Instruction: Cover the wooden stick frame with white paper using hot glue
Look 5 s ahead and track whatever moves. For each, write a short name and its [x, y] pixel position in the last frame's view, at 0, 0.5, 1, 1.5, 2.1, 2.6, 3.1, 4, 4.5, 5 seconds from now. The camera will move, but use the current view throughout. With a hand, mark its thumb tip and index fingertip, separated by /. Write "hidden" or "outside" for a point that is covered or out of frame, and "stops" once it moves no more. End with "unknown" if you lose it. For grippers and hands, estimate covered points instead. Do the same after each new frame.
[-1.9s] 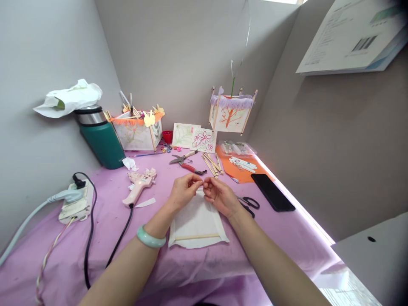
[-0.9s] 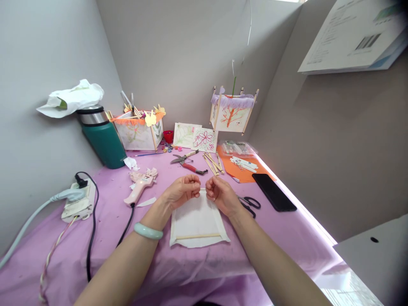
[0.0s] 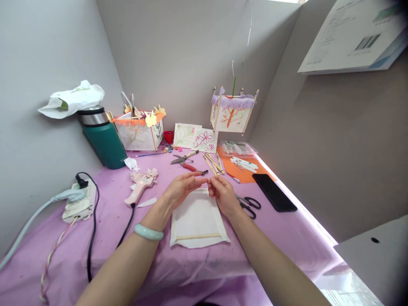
pink hot glue gun: [140, 186] [138, 179] [135, 165] [266, 225] [259, 255] [254, 255] [255, 257] [243, 256] [230, 257] [207, 253]
left hand: [198, 177]/[201, 174] [152, 184]/[147, 182] [133, 175]/[124, 169] [237, 263]/[248, 246] [221, 258]/[224, 245] [180, 250]/[180, 239] [178, 252]/[180, 244] [177, 254]/[180, 246] [178, 255]/[181, 247] [175, 259]/[180, 251]
right hand: [211, 178]/[211, 184] [211, 179]/[210, 185] [206, 182]/[208, 189] [245, 236]/[242, 215] [246, 268]/[240, 273] [242, 264]/[242, 294] [242, 266]/[246, 302] [232, 266]/outside [220, 268]/outside [197, 270]/outside

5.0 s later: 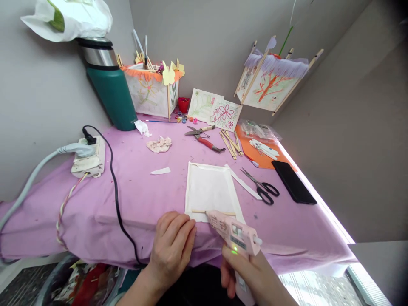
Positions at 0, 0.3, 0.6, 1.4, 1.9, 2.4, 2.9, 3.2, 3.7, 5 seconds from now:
pink hot glue gun: [235, 234] [220, 233] [216, 230] [217, 232] [228, 235] [251, 239] [226, 233] [240, 235] [284, 241] [160, 155]
left hand: [190, 229]/[197, 224] [188, 232]/[195, 226] [187, 233]/[194, 228] [187, 233]/[194, 228] [187, 232]/[194, 226] [188, 230]/[196, 227] [188, 230]/[195, 227] [189, 230]/[196, 227] [219, 254]/[227, 241] [206, 203]/[213, 202]
right hand: [218, 246]/[224, 281] [203, 247]/[211, 279] [198, 244]/[207, 280] [201, 248]/[208, 283] [212, 247]/[219, 285] [236, 249]/[240, 292] [215, 248]/[221, 287] [227, 246]/[231, 288] [268, 245]/[241, 233] [253, 224]/[245, 219]

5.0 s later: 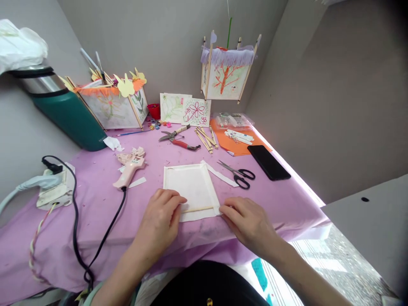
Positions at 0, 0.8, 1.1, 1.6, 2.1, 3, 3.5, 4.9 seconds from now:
left hand: [178, 205]/[186, 202] [190, 218]/[186, 212] [191, 220]/[186, 212] [189, 214]/[187, 213] [186, 205]/[185, 210] [165, 196]/[169, 194] [162, 221]/[163, 220] [176, 230]/[186, 218]
right hand: [229, 213]/[221, 210] [226, 212]/[220, 211] [224, 211]/[218, 209] [221, 201]/[218, 203] [220, 200]/[221, 202] [207, 212]/[198, 212] [204, 212]/[197, 214] [216, 220]/[204, 210]

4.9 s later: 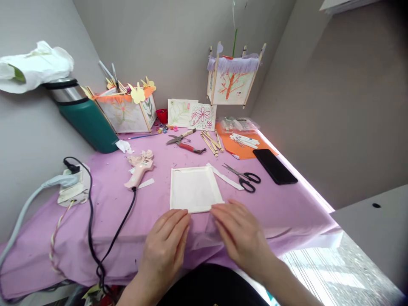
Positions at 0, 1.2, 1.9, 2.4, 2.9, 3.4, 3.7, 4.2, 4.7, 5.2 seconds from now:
black-handled scissors: [243, 178] [243, 178] [260, 191] [266, 217] [250, 218] [248, 216] [245, 216] [254, 197] stops
left hand: [183, 230]/[192, 218] [194, 220]/[198, 211] [219, 202]/[225, 206] [219, 202]/[221, 207] [219, 202]/[221, 207] [220, 202]/[222, 206] [219, 202]/[221, 208] [214, 205]/[217, 208] [222, 218]/[229, 220] [219, 217]/[226, 220]
right hand: [221, 221]/[210, 211] [231, 207]/[217, 201] [278, 199]/[272, 196] [282, 227]/[274, 219] [267, 228]/[258, 219] [263, 224]/[255, 216] [257, 225]/[251, 219] [263, 204]/[256, 194] stops

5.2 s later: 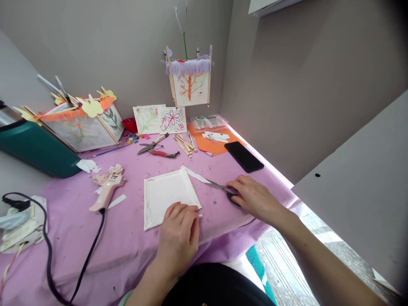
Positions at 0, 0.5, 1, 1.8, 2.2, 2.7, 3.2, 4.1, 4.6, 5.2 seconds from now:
black-handled scissors: [227, 190] [225, 190] [225, 193] [218, 214] [215, 219] [209, 219] [205, 219] [220, 194] [218, 193] [216, 193]
left hand: [192, 219]/[199, 220] [164, 211]/[169, 210] [150, 181]/[151, 181] [179, 210]/[184, 207] [184, 208]/[187, 212] [184, 207]/[186, 211] [182, 207]/[186, 210] [181, 220]/[192, 211] [183, 217]/[191, 209] [124, 224]/[134, 211]
right hand: [233, 195]/[227, 189] [235, 194]/[229, 187] [235, 198]/[229, 190] [233, 218]/[221, 210] [231, 225]/[218, 218] [225, 227]/[214, 221] [225, 225]/[217, 229] [229, 200]/[222, 191] [223, 192]/[221, 189] [182, 226]/[183, 207]

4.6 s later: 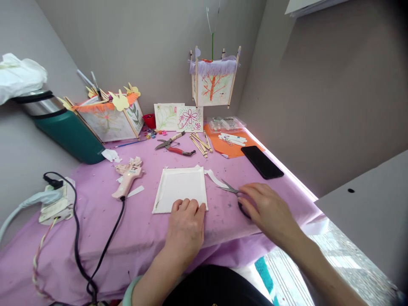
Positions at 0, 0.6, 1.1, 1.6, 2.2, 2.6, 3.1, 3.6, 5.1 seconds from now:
wooden stick frame with white paper: [182, 189] [182, 189] [182, 189] [182, 189] [181, 190] [182, 189] [183, 189] [184, 191] [180, 159]
black-handled scissors: [238, 195] [238, 195] [238, 195] [243, 189] [247, 189] stops
left hand: [198, 214]/[206, 207] [144, 212]/[153, 202] [143, 209]/[147, 207] [173, 203]/[170, 186] [176, 195]/[173, 182] [179, 188]/[172, 175] [178, 185]/[172, 178] [179, 168]/[182, 169] [157, 138]/[166, 141]
right hand: [241, 195]/[238, 191] [197, 223]/[198, 204] [208, 215]/[208, 193] [244, 190]/[242, 189] [184, 216]/[188, 187] [183, 198]/[191, 177] [186, 192]/[194, 176] [206, 166]/[204, 169] [203, 136]/[197, 139]

